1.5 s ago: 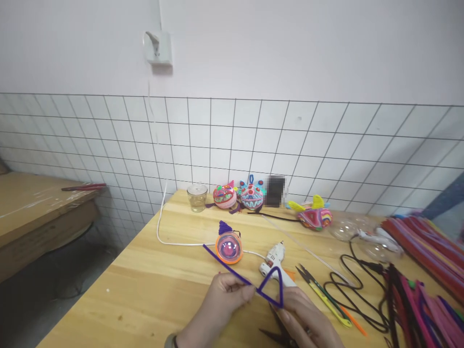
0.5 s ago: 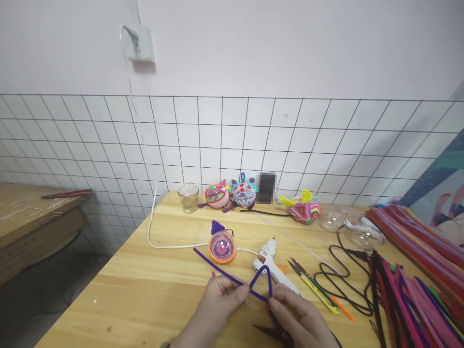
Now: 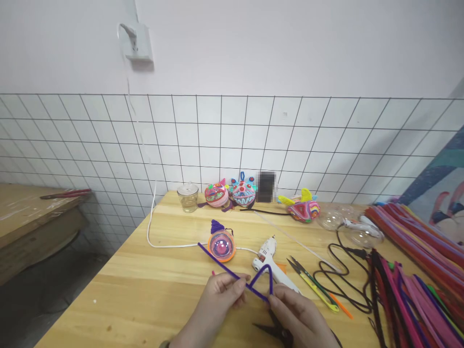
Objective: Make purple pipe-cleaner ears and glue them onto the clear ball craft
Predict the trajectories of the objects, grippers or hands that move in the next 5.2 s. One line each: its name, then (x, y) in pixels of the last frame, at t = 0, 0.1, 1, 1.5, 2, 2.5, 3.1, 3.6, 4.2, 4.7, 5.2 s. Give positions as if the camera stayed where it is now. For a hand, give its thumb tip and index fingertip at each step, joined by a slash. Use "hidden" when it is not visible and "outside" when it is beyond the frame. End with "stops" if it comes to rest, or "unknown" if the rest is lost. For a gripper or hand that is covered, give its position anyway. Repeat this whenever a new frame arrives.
purple pipe cleaner bent into a triangle: (260, 283) (260, 283) (260, 282) (261, 282) (260, 281) (260, 282) (263, 292) outside outside (283, 345) (278, 325)
left hand: (248, 280)/(252, 290) (251, 283)/(250, 303) (254, 285)/(249, 305) (255, 288)/(253, 301) (251, 281)/(249, 304) (252, 282)/(251, 307) (259, 289)/(253, 305) (273, 343)/outside (270, 347)/outside (269, 338)/(267, 340) (264, 315)/(262, 315)
right hand: (268, 297)/(269, 318) (267, 296)/(268, 317) (267, 294)/(270, 314) (268, 294)/(267, 315) (267, 295)/(266, 315) (266, 295)/(267, 315) (282, 290)/(274, 285) (267, 306)/(256, 298) (266, 317)/(260, 311) (269, 317)/(261, 312) (269, 312)/(261, 314)

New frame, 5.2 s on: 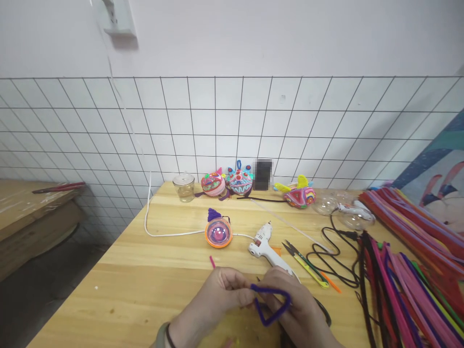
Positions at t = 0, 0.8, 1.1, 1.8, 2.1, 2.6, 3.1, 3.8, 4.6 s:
purple pipe cleaner bent into a triangle: (271, 303) (268, 291) (265, 290) (256, 270) (257, 269) (255, 272) (256, 269) (250, 268) (261, 301)
left hand: (257, 295)/(256, 295) (258, 286)/(258, 282) (257, 284)/(254, 284) (252, 274)/(247, 275) (248, 268)/(250, 268) (255, 275)/(252, 286) (257, 278)/(255, 278) (248, 266)/(245, 276) (253, 298)/(248, 300)
right hand: (263, 292)/(255, 293) (259, 288)/(255, 300) (257, 287)/(250, 296) (254, 283)/(246, 288) (256, 281)/(248, 286) (252, 283)/(251, 295) (253, 280)/(263, 299) (259, 276)/(250, 280) (257, 338)/(257, 323)

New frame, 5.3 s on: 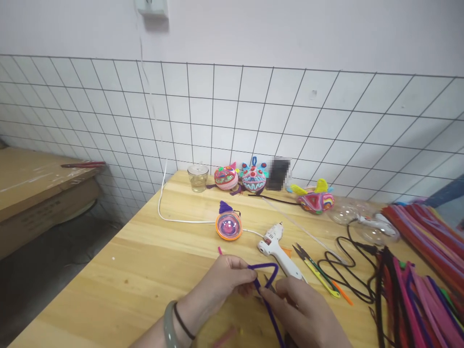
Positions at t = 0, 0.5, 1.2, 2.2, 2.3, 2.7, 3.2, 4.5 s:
purple pipe cleaner bent into a triangle: (264, 278) (264, 280) (264, 280) (264, 271) (266, 269) (269, 270) (270, 271) (268, 276)
left hand: (260, 276)/(257, 283) (264, 275)/(263, 287) (267, 277)/(261, 287) (271, 276)/(268, 281) (272, 277)/(269, 282) (270, 276)/(268, 282) (272, 281)/(273, 284) (271, 278)/(268, 289)
right hand: (265, 289)/(282, 310) (266, 293)/(269, 301) (268, 292)/(261, 297) (261, 285)/(262, 293) (263, 283)/(264, 290) (265, 281)/(278, 289) stops

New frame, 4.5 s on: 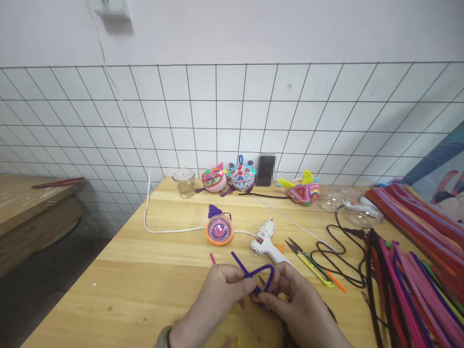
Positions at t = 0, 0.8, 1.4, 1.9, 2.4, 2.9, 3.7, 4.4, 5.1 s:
purple pipe cleaner bent into a triangle: (260, 278) (260, 280) (261, 285) (261, 325) (265, 332) (271, 332) (273, 328) (268, 309) (262, 302)
left hand: (262, 282)/(261, 293) (259, 283)/(258, 286) (259, 285)/(260, 287) outside/(275, 332) (265, 345)/(258, 341) (266, 336)/(258, 331) (268, 330)/(257, 324) (261, 306)/(249, 305) (261, 300)/(261, 301)
right hand: (256, 293)/(270, 291) (254, 296)/(252, 281) (257, 310)/(251, 287) (256, 310)/(246, 278) (258, 331)/(243, 310) (267, 313)/(248, 309) (264, 310)/(258, 316) (263, 303)/(248, 304) (256, 304)/(254, 324)

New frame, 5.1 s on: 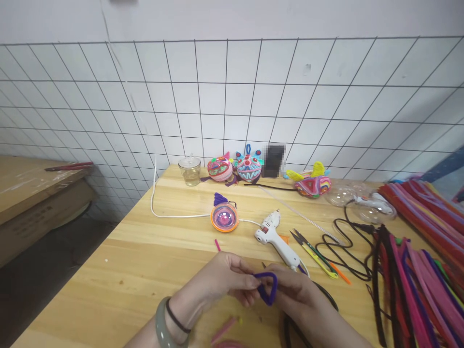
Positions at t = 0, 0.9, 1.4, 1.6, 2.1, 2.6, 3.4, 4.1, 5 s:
purple pipe cleaner bent into a triangle: (266, 287) (261, 266) (264, 263) (263, 263) (261, 263) (255, 258) (260, 260) stops
left hand: (265, 284)/(265, 285) (260, 264)/(252, 269) (260, 263)/(257, 271) (259, 260)/(255, 272) (267, 271)/(261, 275) (257, 261)/(252, 271) (261, 261)/(257, 279) (262, 260)/(261, 275) (254, 252)/(260, 270)
right hand: (261, 288)/(257, 306) (258, 276)/(260, 291) (262, 271)/(270, 291) (263, 272)/(269, 292) (260, 270)/(267, 292) (261, 271)/(259, 285) (261, 269)/(267, 288) (264, 265)/(270, 284) (266, 261)/(272, 285)

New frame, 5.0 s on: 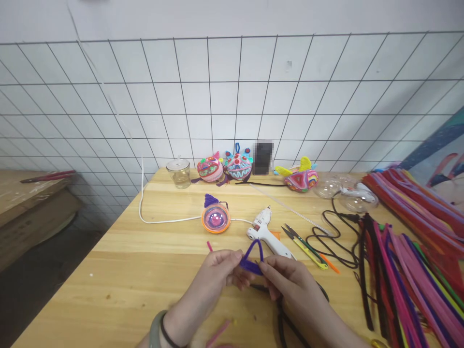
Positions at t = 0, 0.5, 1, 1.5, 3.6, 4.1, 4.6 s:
purple pipe cleaner bent into a triangle: (252, 258) (252, 259) (251, 257) (243, 254) (212, 232) (213, 231) (238, 269)
black scissors: (278, 300) (278, 300) (278, 300) (278, 300) (280, 276) (271, 279) (273, 289)
left hand: (244, 252)/(251, 270) (251, 258)/(252, 271) (249, 258)/(250, 270) (253, 262)/(252, 265) (221, 239)/(219, 242) (223, 240)/(221, 243) (237, 262)/(246, 258)
right hand: (257, 260)/(264, 284) (259, 258)/(262, 286) (255, 264)/(254, 277) (260, 258)/(261, 284) (293, 294)/(276, 271) (281, 292)/(260, 272) (266, 288)/(256, 289)

